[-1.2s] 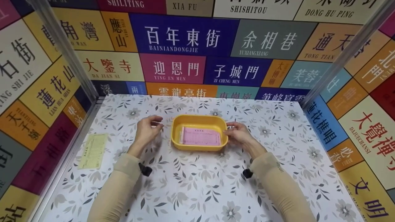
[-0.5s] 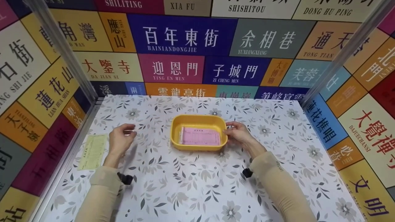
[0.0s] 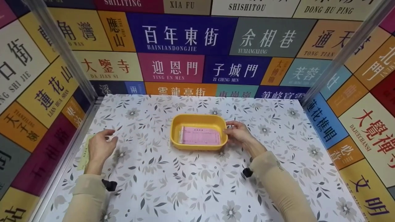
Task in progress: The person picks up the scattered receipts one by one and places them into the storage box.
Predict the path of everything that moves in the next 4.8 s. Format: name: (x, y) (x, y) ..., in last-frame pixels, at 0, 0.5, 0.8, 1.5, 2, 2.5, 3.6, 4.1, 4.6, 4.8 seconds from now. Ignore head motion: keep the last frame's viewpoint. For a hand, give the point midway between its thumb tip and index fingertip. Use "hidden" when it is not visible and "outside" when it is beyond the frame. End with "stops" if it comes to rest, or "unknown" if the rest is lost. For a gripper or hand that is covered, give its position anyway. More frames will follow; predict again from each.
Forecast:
pale yellow receipt: (87, 152) (87, 152) (87, 152) (95, 150) (97, 150) (98, 150) (98, 145) (103, 139) (113, 130) (116, 126)
left hand: (120, 131) (109, 141) (96, 148) (92, 165) (93, 164) (92, 161) (89, 148) (93, 143) (105, 132) (109, 127)

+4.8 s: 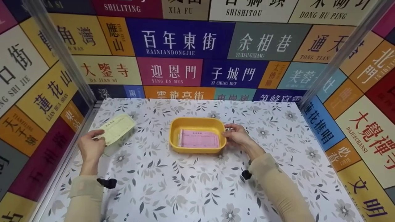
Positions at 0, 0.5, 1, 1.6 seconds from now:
pale yellow receipt: (115, 129) (129, 121) (147, 113) (175, 116)
left hand: (108, 131) (121, 123) (138, 115) (165, 115)

